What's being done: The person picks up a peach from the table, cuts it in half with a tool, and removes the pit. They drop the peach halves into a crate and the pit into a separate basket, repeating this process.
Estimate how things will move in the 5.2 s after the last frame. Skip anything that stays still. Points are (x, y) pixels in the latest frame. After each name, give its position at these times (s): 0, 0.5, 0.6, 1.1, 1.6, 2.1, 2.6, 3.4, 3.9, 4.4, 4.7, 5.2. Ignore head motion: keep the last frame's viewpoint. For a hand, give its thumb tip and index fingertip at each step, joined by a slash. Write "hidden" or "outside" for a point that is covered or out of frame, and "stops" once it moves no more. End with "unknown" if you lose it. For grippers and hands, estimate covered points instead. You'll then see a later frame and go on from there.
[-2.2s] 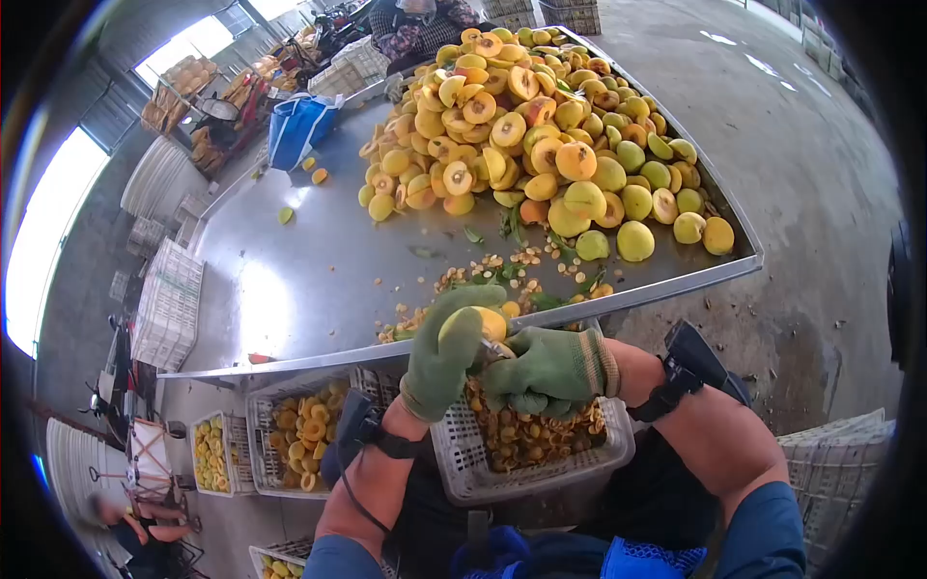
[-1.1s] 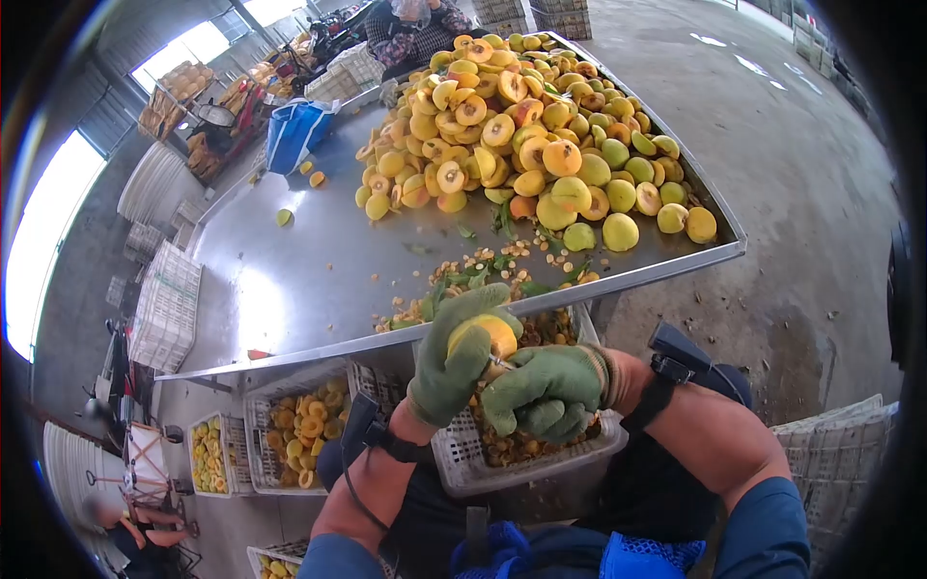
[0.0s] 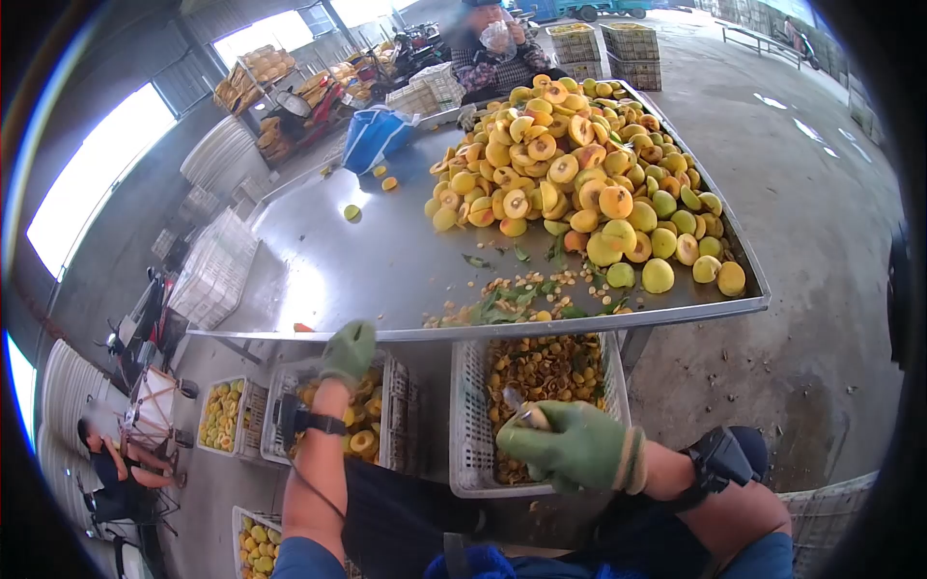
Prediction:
metal pitting tool: (526, 413) (558, 354) (566, 335) (543, 325) (522, 315) (528, 334) hidden hidden hidden (526, 341) stops
yellow peach half: (516, 204) (523, 231) (525, 238) (536, 282) (492, 301) (512, 311) (516, 307) (517, 320) (526, 324) (518, 310) stops
left hand: (366, 329)/(365, 330) (532, 211)/(525, 177) (524, 216)/(521, 184) (514, 263)/(517, 249) (470, 279)/(499, 274) (506, 299)/(525, 291) (507, 299)/(518, 289) (506, 306)/(520, 306) (517, 316)/(531, 318) (507, 294)/(528, 295) (490, 296)/(519, 291) (517, 306)/(528, 296)
right hand: (514, 428)/(508, 446) (549, 372)/(561, 370) (547, 351)/(556, 349) (550, 268)/(536, 300) (515, 326)/(529, 327) (520, 349)/(530, 340) (525, 356)/(531, 353) (519, 358)/(520, 349) (525, 363)/(530, 355) (517, 355)/(517, 356) stops

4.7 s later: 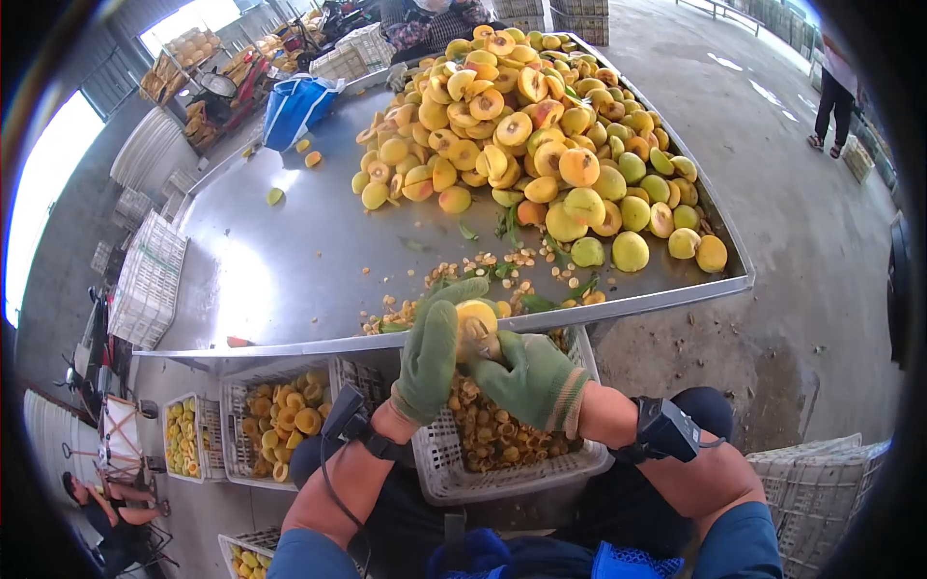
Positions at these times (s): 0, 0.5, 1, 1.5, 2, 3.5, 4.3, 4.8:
left hand: (439, 307)/(474, 293) (475, 317)/(485, 298) (476, 314)/(485, 300) (471, 315)/(480, 295) (459, 306)/(494, 293) (475, 327)/(492, 308) (466, 303)/(491, 291) (430, 286)/(490, 283)
right hand: (481, 366)/(478, 362) (485, 368)/(482, 365) (490, 366)/(486, 354) (480, 374)/(472, 370) (478, 369)/(489, 388) (483, 397)/(495, 412) (467, 387)/(480, 408) (500, 372)/(520, 422)

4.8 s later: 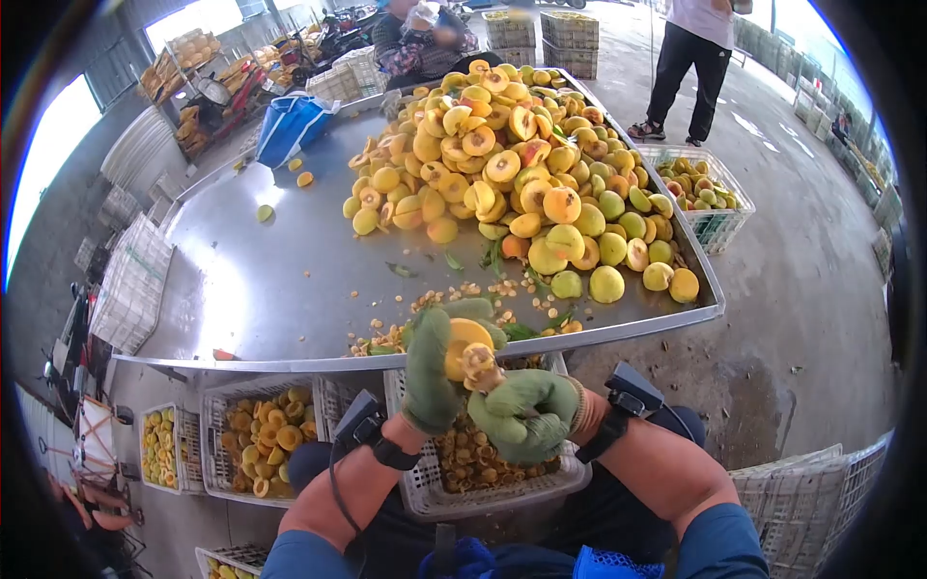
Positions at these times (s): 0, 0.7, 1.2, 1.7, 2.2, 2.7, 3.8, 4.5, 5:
metal pitting tool: (485, 378) (485, 490) (518, 455) (549, 326) (513, 296) (491, 317) (483, 339) (481, 356) (484, 365)
yellow peach half: hidden hidden hidden hidden (476, 304) (445, 315) (453, 332) (468, 351) (474, 357)
left hand: (426, 313)/(479, 312) (263, 409)/(252, 404) (423, 258)/(412, 248) (470, 215)/(460, 220) (464, 295)/(480, 287) (449, 324)/(452, 298) (425, 303)/(459, 289) (455, 316)/(485, 318) (476, 352)/(486, 337)
right hand: (490, 391)/(508, 434) (477, 516)/(477, 495) (520, 485)/(514, 468) (539, 337)/(544, 350) (492, 311)/(492, 312) (476, 330)/(487, 325) (474, 357)/(489, 347) (481, 373)/(499, 360) (486, 380)/(499, 364)

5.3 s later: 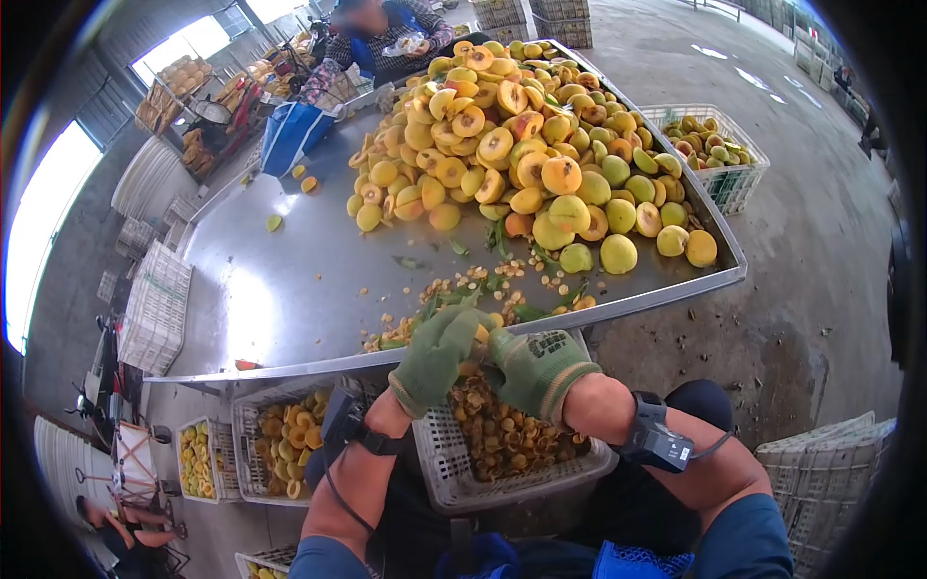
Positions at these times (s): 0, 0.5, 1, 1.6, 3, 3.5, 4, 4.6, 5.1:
metal pitting tool: hidden hidden hidden (490, 339) (459, 399) (481, 441) (518, 448) (541, 403) (531, 373)
yellow peach half: (477, 342) (476, 330) (466, 336) (465, 325) (462, 368) (399, 399) hidden hidden hidden
yellow peach half: (445, 216) (445, 216) (445, 216) (445, 216) (445, 216) (445, 216) (445, 216) (445, 216) (423, 229)
left hand: (474, 327)/(485, 325) (467, 317)/(484, 307) (468, 329)/(482, 317) (466, 328)/(467, 294) (440, 351)/(474, 325) (361, 373)/(413, 367) (287, 424)/(278, 420) (451, 229)/(439, 208) (444, 228)/(426, 209)
right hand: (489, 371)/(498, 351) (491, 365)/(503, 347) (479, 380)/(482, 365) (480, 371)/(479, 355) (469, 411)/(482, 436) (474, 437)/(508, 474) (502, 477)/(551, 444) (531, 424)/(554, 417) (526, 384)/(545, 381)

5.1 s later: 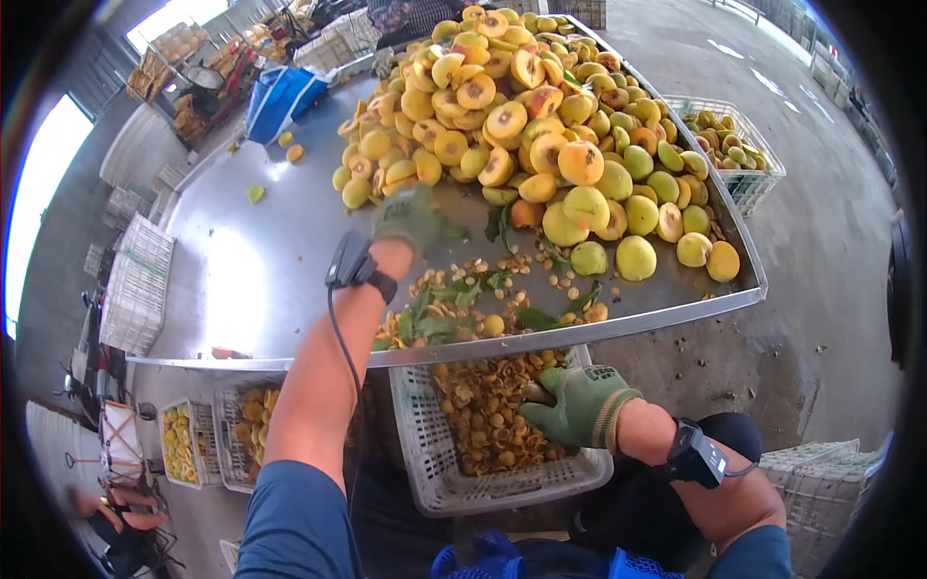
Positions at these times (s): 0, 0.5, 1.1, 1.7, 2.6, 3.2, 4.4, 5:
metal pitting tool: (535, 392) (527, 347) (496, 447) (483, 444) (475, 444) (475, 457) (468, 472) (483, 498)
yellow peach half: (417, 213) (388, 230) (466, 433) (468, 428) (464, 432) (467, 447) (469, 465) (473, 469)
left hand: (441, 212)/(421, 188) (371, 222)/(387, 216) (452, 430)/(476, 379) (446, 426)/(475, 390) (432, 435)/(459, 387) (446, 434)/(477, 403) (444, 447)/(482, 427) (455, 485)/(478, 412)
right hand: (529, 407)/(549, 400) (512, 368)/(536, 367) (488, 480)/(506, 453) (476, 471)/(488, 444) (454, 466)/(452, 458) (467, 477)/(476, 460) (456, 501)/(459, 486) (466, 532)/(495, 541)

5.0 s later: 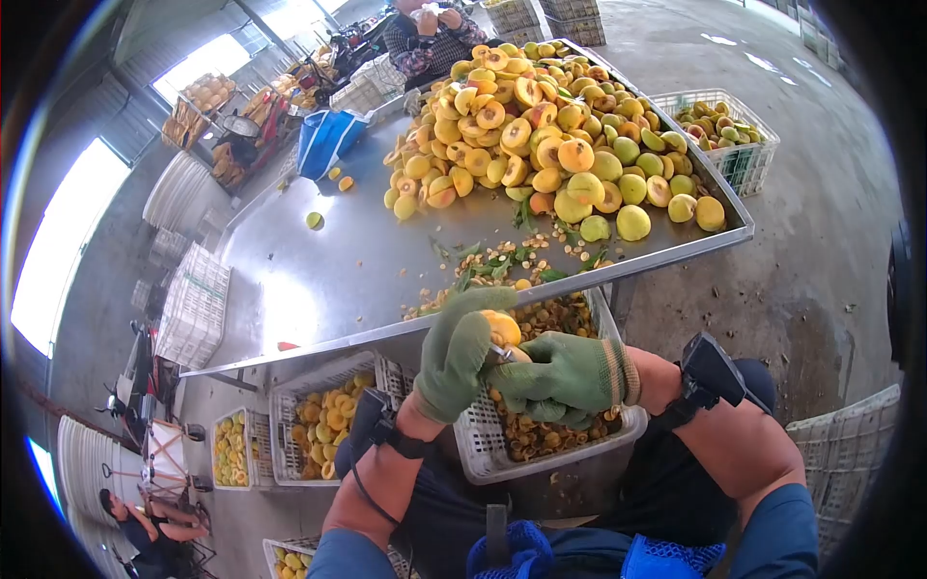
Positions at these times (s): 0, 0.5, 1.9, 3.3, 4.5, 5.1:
metal pitting tool: (507, 353) (502, 373) (535, 375) (499, 283) (482, 278) (478, 304)
yellow peach half: (442, 191) (442, 191) hidden (486, 267) (478, 262) (466, 280)
left hand: (483, 327)/(501, 296) (461, 312)/(509, 306) (441, 188)/(432, 197) (474, 255)/(498, 253) (465, 258)/(484, 252) (458, 288)/(472, 261)
right hand: (494, 379)/(522, 409) (489, 404)/(513, 425) (531, 390)/(555, 385) (495, 295)/(519, 296) (477, 286)/(498, 326) (480, 313)/(496, 356)

